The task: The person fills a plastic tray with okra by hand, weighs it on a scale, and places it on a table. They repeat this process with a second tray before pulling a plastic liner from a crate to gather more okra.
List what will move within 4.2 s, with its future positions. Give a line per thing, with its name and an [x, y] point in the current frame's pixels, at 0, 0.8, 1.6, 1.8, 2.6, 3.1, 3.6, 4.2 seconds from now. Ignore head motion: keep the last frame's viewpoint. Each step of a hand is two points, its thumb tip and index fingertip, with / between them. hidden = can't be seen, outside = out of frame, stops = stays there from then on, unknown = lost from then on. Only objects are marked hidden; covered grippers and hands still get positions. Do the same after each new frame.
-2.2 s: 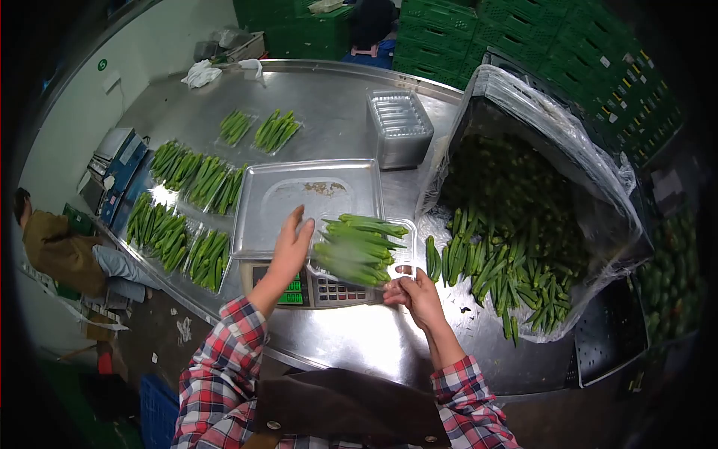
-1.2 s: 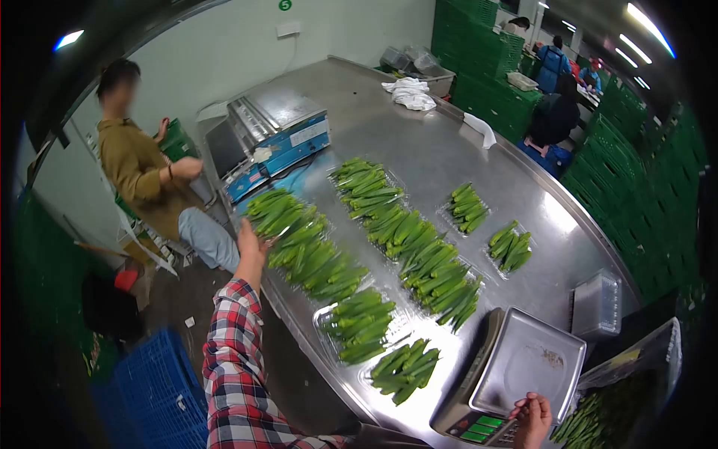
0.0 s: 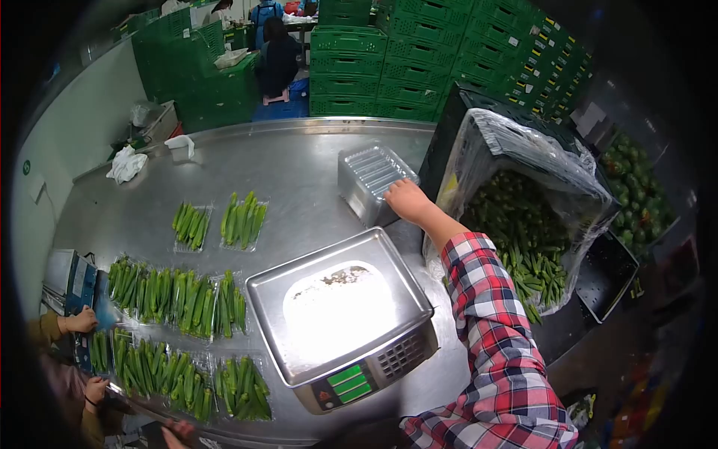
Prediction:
clear plastic tray: [378, 171] [406, 172] [466, 375] [469, 371] [472, 366] stops
pair of okra pods: hidden hidden hidden [488, 283] [462, 371] stops
handful of okra pods: hidden hidden hidden [487, 278] [481, 281] [463, 286] [470, 292] [459, 306]
left hand: [161, 428]/[172, 419] outside/[308, 448] [440, 390]/[429, 370] [447, 393]/[434, 379] [449, 382]/[438, 368] [450, 380]/[442, 365] [447, 385]/[437, 372] [447, 385]/[438, 371]
right hand: [394, 201]/[393, 200] [401, 208]/[400, 207] [522, 342]/[526, 331] [500, 296]/[508, 284] [495, 289]/[498, 278] [465, 297]/[478, 268] [480, 309]/[485, 278] [475, 318]/[471, 289]

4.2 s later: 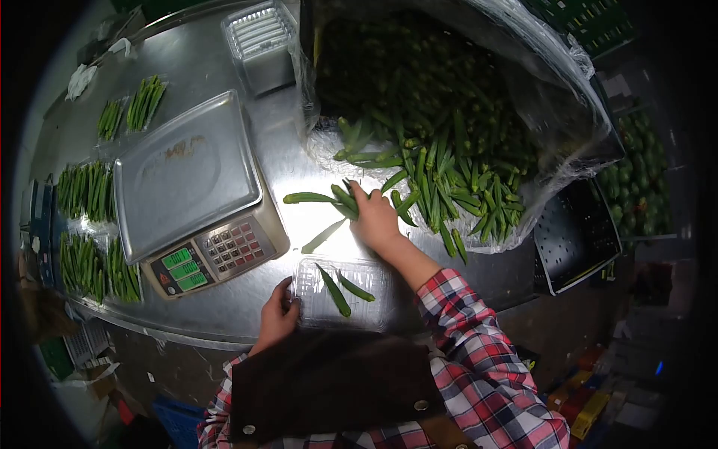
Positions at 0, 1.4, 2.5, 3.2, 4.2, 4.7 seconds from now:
handful of okra pods: [344, 202] [350, 313] [343, 312] stops
small bunch of okra pods: hidden [316, 245] [300, 202] [338, 287] [327, 286] [329, 282]
left hand: [297, 302]/[290, 281] [329, 322]/[346, 308] [297, 314]/[296, 297] [327, 305]/[327, 284] [323, 319]/[330, 307] [324, 320]/[334, 306]
right hand: [358, 223]/[358, 182] [329, 259]/[319, 247] [318, 206]/[308, 190] [379, 281]/[381, 273] [359, 295]/[363, 295] [410, 218]/[418, 212]

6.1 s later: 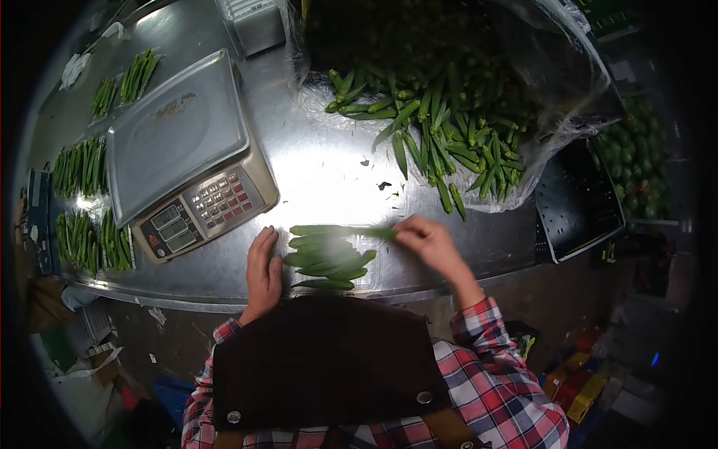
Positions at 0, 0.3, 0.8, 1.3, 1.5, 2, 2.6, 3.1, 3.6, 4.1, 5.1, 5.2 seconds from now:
clear plastic tray: [329, 256] [329, 256] [329, 256] [329, 256] [331, 256] [262, 184] [200, 146] stops
green okra pod: [376, 232] [340, 257] hidden hidden hidden hidden hidden hidden hidden hidden hidden hidden
green okra pod: hidden hidden [452, 158] [344, 255] [333, 256] hidden hidden hidden hidden hidden hidden hidden
green okra pod: hidden hidden hidden hidden [446, 197] [446, 197] [439, 185] [446, 194] [469, 211] [271, 156] [225, 100] [230, 94]
left hand: [279, 258]/[275, 236] [313, 288]/[318, 268] [308, 291]/[310, 272] [284, 276]/[270, 251] [287, 281]/[274, 252] [194, 250]/[172, 227] [251, 274]/[245, 254] [302, 273]/[304, 263] [313, 282]/[316, 275] [248, 287]/[252, 276] [218, 298]/[213, 286] [217, 298]/[212, 286]
right hand: [400, 237]/[399, 231] [365, 263]/[367, 252] [455, 170]/[463, 162] [363, 269]/[364, 257] [383, 261]/[389, 253] [329, 189]/[336, 188] [429, 194]/[439, 190] [451, 213]/[458, 206] [477, 224]/[472, 227] [295, 179]/[293, 161] [238, 107]/[235, 92] [245, 102]/[243, 87]

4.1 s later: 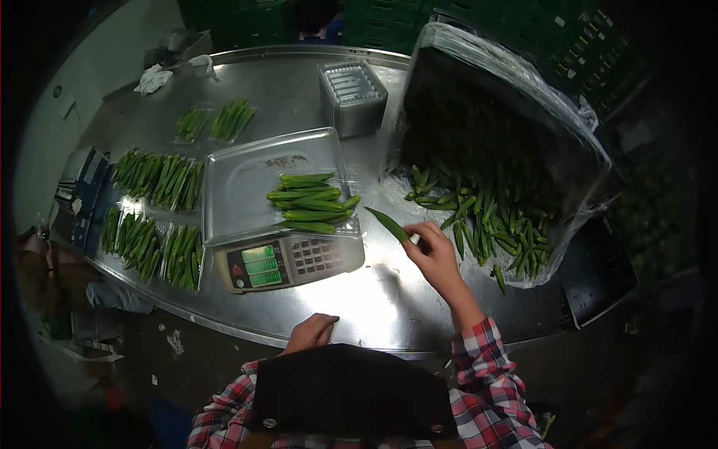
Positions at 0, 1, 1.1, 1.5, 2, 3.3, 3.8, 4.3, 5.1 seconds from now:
clear plastic tray: [314, 203] [314, 203] [314, 203] [316, 204] [325, 208] [97, 233] [87, 209] hidden hidden
clear plastic tray: hidden hidden hidden hidden hidden hidden [295, 62] [329, 145] [393, 304]
green okra pod: [388, 224] [346, 173] [351, 169] [343, 179] [345, 184] hidden hidden hidden hidden
left hand: [329, 330]/[335, 320] [292, 336]/[291, 324] [291, 335]/[290, 324] [266, 223]/[258, 200] [273, 219]/[273, 195] [97, 252]/[98, 250] [97, 240]/[101, 236] unknown
right hand: [406, 244]/[405, 231] [362, 182]/[361, 170] [368, 179]/[367, 168] [362, 185]/[362, 173] [367, 210]/[371, 211] [260, 156]/[269, 155] [336, 105]/[337, 100] unknown

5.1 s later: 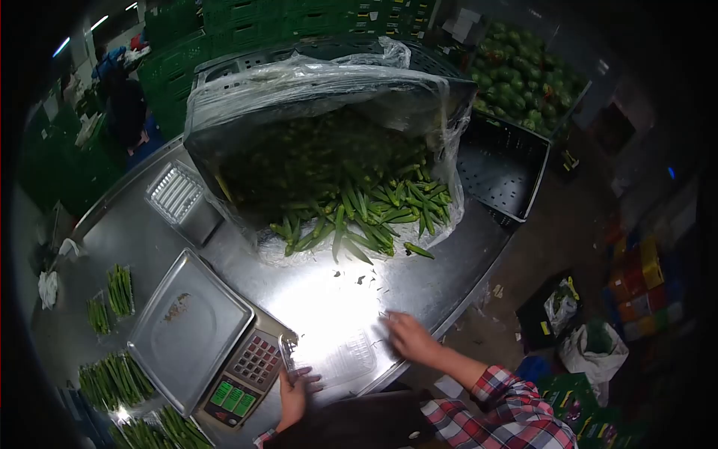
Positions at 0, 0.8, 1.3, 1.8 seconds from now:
clear plastic tray: [339, 358] [372, 321] [398, 288] [398, 288]
clear plastic crate liner: [325, 92] [335, 89] [371, 112] [393, 148]
left hand: [304, 378]/[291, 361] [299, 155]/[287, 153] [284, 106]/[296, 94] [269, 164]/[272, 159]
right hand: [392, 336]/[384, 323] [417, 103]/[408, 95] [439, 153]/[433, 151] [512, 170]/[490, 166]

